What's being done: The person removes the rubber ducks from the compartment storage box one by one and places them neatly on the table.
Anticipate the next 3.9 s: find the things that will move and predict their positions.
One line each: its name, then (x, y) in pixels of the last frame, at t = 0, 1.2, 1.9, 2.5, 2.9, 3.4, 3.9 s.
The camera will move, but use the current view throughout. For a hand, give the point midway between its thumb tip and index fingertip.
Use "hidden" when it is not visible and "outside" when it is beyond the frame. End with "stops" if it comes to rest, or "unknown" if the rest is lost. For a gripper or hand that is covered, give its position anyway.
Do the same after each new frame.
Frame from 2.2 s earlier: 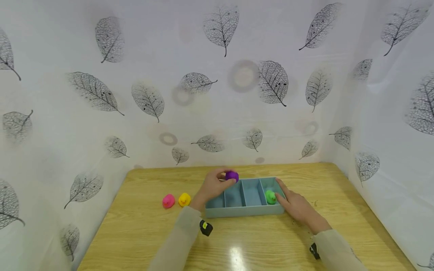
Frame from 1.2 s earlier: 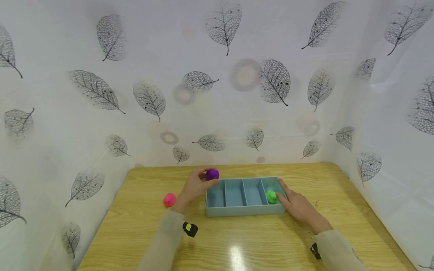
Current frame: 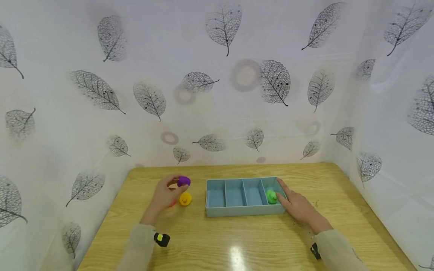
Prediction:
purple rubber duck: (184, 181) (159, 188) (153, 195) (154, 198) stops
left hand: (186, 182) (160, 188) (152, 196) (152, 199) (152, 200) (152, 200) (151, 193)

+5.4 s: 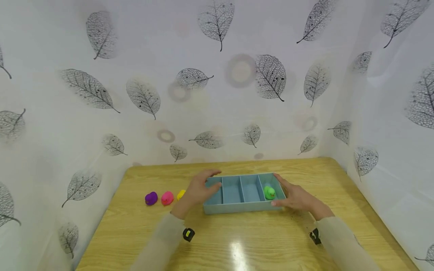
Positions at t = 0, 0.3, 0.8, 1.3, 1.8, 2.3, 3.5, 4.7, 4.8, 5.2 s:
left hand: (221, 179) (233, 181) (242, 182) (251, 183) (260, 186) (266, 187) (273, 192) stops

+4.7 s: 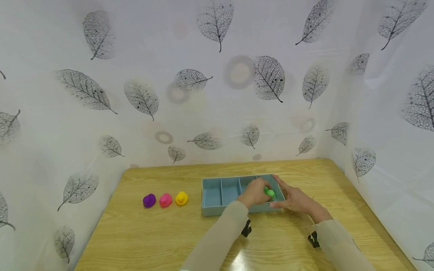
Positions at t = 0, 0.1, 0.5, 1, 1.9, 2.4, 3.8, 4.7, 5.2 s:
green rubber duck: (269, 193) (269, 193) (270, 193) (269, 190) (259, 178) (248, 173) (205, 173) (169, 177) (153, 181)
left hand: (272, 195) (272, 195) (274, 195) (274, 191) (262, 178) (250, 171) (206, 173) (169, 178) (151, 182)

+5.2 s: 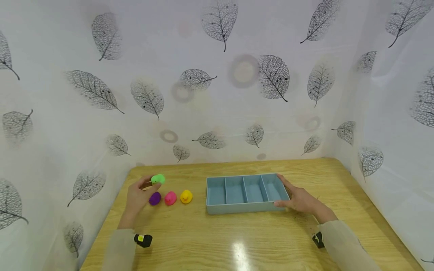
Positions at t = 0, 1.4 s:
green rubber duck: (158, 179) (139, 197)
left hand: (157, 181) (138, 197)

